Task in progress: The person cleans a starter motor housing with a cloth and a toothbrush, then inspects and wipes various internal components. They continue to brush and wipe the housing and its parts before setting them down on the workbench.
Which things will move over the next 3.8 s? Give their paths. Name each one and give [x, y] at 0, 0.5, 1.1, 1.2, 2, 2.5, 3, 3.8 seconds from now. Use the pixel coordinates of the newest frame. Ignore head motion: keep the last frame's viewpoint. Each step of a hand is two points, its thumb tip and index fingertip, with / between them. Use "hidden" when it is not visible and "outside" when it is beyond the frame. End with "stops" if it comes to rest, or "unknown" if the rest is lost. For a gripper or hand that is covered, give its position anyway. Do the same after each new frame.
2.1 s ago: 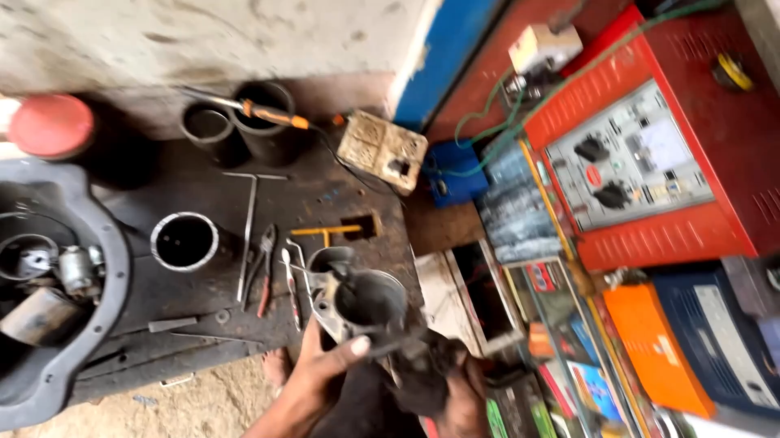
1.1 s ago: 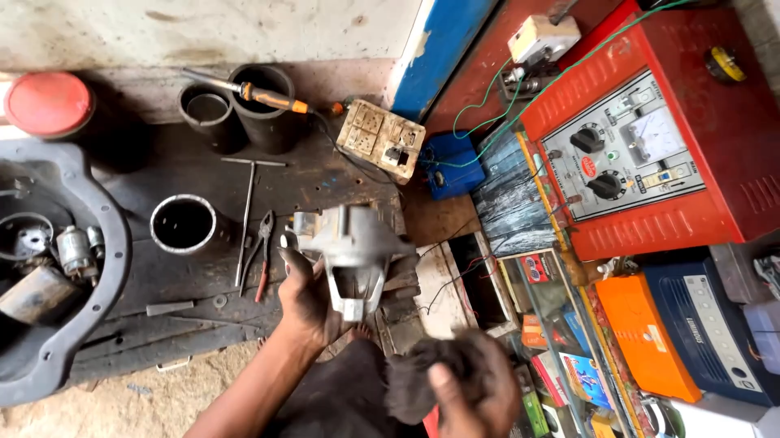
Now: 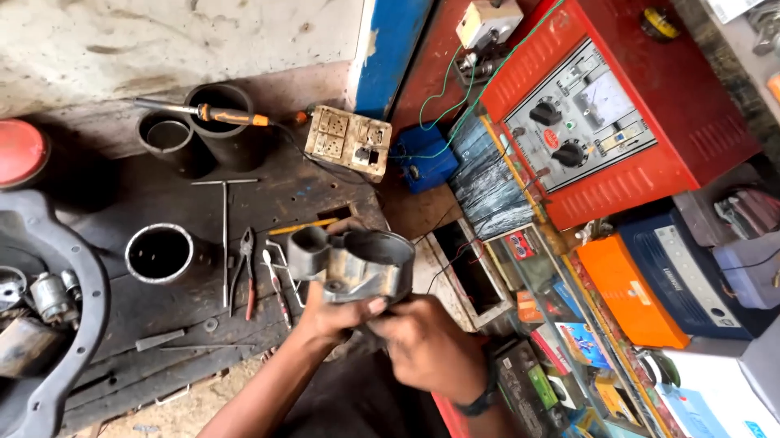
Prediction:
grey cast starter motor housing: [356, 268] [391, 309] [334, 279] [343, 282] [392, 319] [367, 304] [367, 319] [363, 354]
dark cleaning cloth: [369, 335] [417, 383] [395, 338] [415, 321] [438, 368] hidden hidden [431, 376]
left hand: [378, 304]/[356, 227] [421, 364]/[410, 271] [364, 326]/[346, 232] [396, 326]/[360, 236] [419, 362]/[403, 280] [399, 346]/[375, 265] [396, 356]/[371, 292] [369, 397]/[357, 330]
right hand: [391, 335]/[366, 324] [446, 371]/[414, 360] [407, 366]/[413, 357] [385, 342]/[378, 331] [426, 361]/[423, 369] [389, 360]/[384, 347] [413, 360]/[409, 360] [439, 359]/[439, 355]

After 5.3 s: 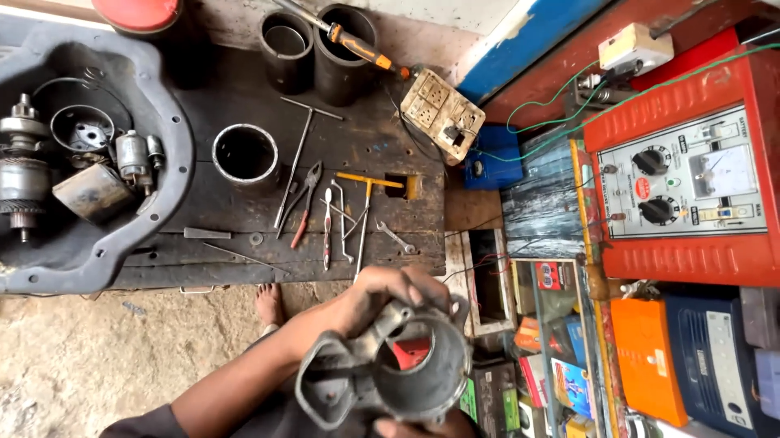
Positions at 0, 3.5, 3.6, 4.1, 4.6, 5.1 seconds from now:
grey cast starter motor housing: [392, 369] hidden [230, 341] [252, 335] [263, 333] [270, 331]
left hand: [396, 349]/[414, 301] [108, 398]/[303, 313] [124, 368]/[314, 298] [151, 357]/[282, 319] [122, 412]/[229, 379] [224, 338]/[268, 264]

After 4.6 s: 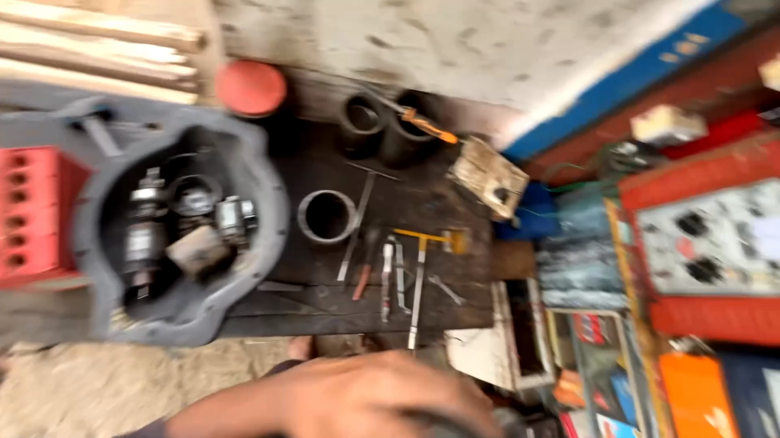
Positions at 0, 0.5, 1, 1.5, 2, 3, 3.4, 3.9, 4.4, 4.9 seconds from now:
grey cast starter motor housing: [386, 405] [369, 402] [407, 402] [397, 397] [401, 410] [397, 398] [390, 403] [399, 391] [422, 377] [434, 411]
dark cleaning cloth: hidden [450, 401] [447, 411] [443, 423] [438, 437] [437, 424] [426, 418] [431, 411] hidden hidden
left hand: outside [389, 413]/[417, 345] [413, 433]/[430, 341] [400, 375]/[403, 346] [386, 380]/[387, 373] [382, 366]/[355, 363] [369, 373]/[387, 327] [372, 361]/[386, 325] [371, 315]/[359, 311] [401, 369]/[413, 354]
right hand: [434, 433]/[435, 420] [439, 402]/[453, 386] [450, 394]/[413, 362] [428, 389]/[416, 360] [439, 369]/[424, 366] [423, 361]/[406, 366] [412, 363]/[391, 362] [412, 354]/[397, 357] [419, 375]/[412, 364] [440, 397]/[436, 393]

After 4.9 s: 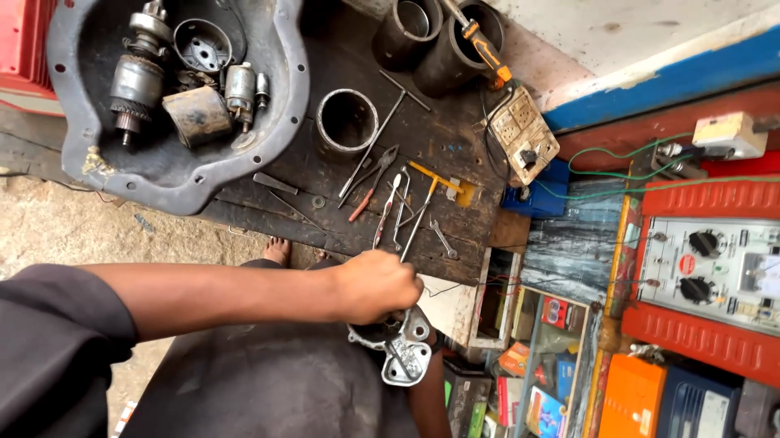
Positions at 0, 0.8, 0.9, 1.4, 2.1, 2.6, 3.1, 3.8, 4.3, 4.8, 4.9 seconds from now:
grey cast starter motor housing: [396, 341] [385, 277] [383, 249] [362, 128] [336, 97] [338, 74] [354, 16] stops
dark cleaning cloth: hidden [379, 332] [371, 301] [372, 233] hidden hidden [374, 133] [421, 179] [352, 162] [266, 182] [250, 161]
cylindrical starter motor casing: [197, 116] [197, 116] [197, 116] [197, 116] [197, 116] [197, 116] [197, 116] [197, 116] [180, 104] [150, 121] [129, 109]
dark steel sleeve with shiny rim: [347, 122] [347, 122] [347, 122] [347, 122] [347, 122] [335, 94] hidden hidden hidden hidden hidden
left hand: [386, 301]/[401, 289] [317, 217]/[328, 185] [333, 216]/[334, 196] [358, 158]/[344, 114] [335, 142]/[297, 98] [343, 114]/[302, 64] [360, 93]/[331, 79] [274, 256]/[274, 240] [193, 131]/[174, 89] [136, 107]/[181, 115] [62, 57]/[182, 104]
right hand: [405, 330]/[402, 325] [392, 279]/[382, 270] [403, 264]/[393, 251] [380, 206]/[387, 192] [369, 167]/[401, 126] [342, 101]/[367, 65] [379, 110]/[367, 110] [452, 162]/[426, 148] [397, 175]/[385, 149] [254, 210]/[247, 196] [233, 196]/[238, 172]

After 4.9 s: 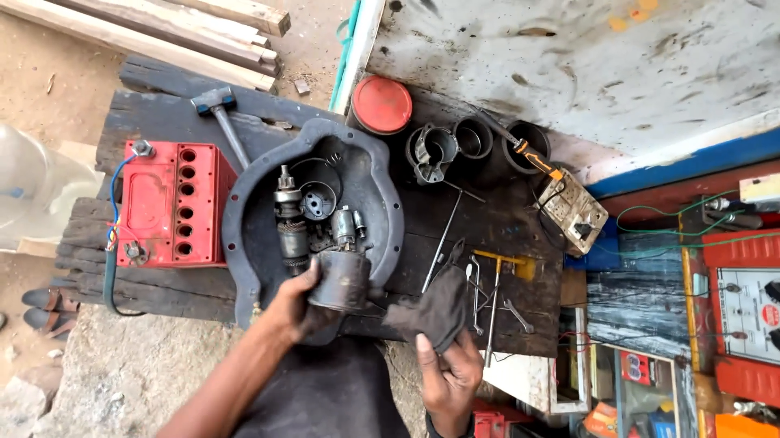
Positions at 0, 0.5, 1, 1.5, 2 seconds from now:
dark cleaning cloth: [433, 311] [431, 286] [373, 254] [408, 263] [429, 333]
cylindrical starter motor casing: [340, 281] [352, 271] [368, 286] [381, 298] [375, 278]
left hand: [312, 260]/[362, 266] [322, 261]/[382, 254] [368, 228]/[397, 231] [385, 255]/[406, 279] [354, 263]/[382, 218]
right hand: [426, 340]/[425, 320] [423, 306]/[428, 289] [360, 288]/[383, 253] [375, 302]/[383, 273] [460, 323]/[454, 336]

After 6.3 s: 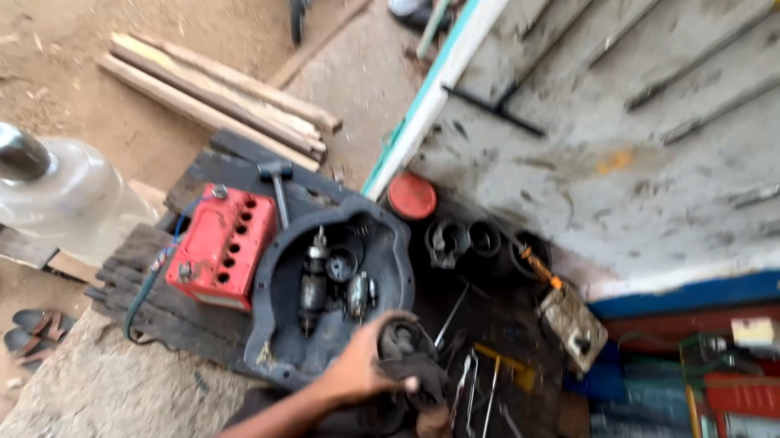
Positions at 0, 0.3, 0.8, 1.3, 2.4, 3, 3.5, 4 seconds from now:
dark cleaning cloth: [417, 371] [398, 367] outside [466, 376] [430, 332] [368, 361] [480, 401] hidden
cylindrical starter motor casing: [400, 344] [384, 371] [378, 303] [421, 292] [446, 312] [455, 210] [429, 270] [440, 276]
left hand: [415, 388]/[411, 317] [383, 358]/[417, 315] [363, 276]/[401, 283] [408, 251]/[431, 266] [457, 304]/[447, 286] [458, 221]/[465, 189] [408, 232]/[458, 251] [423, 238]/[437, 249]
right hand: [405, 413]/[405, 389] [426, 392]/[427, 373] outside [483, 408]/[487, 378] [421, 343]/[424, 321] [405, 390]/[409, 382] [464, 424]/[480, 400] unknown

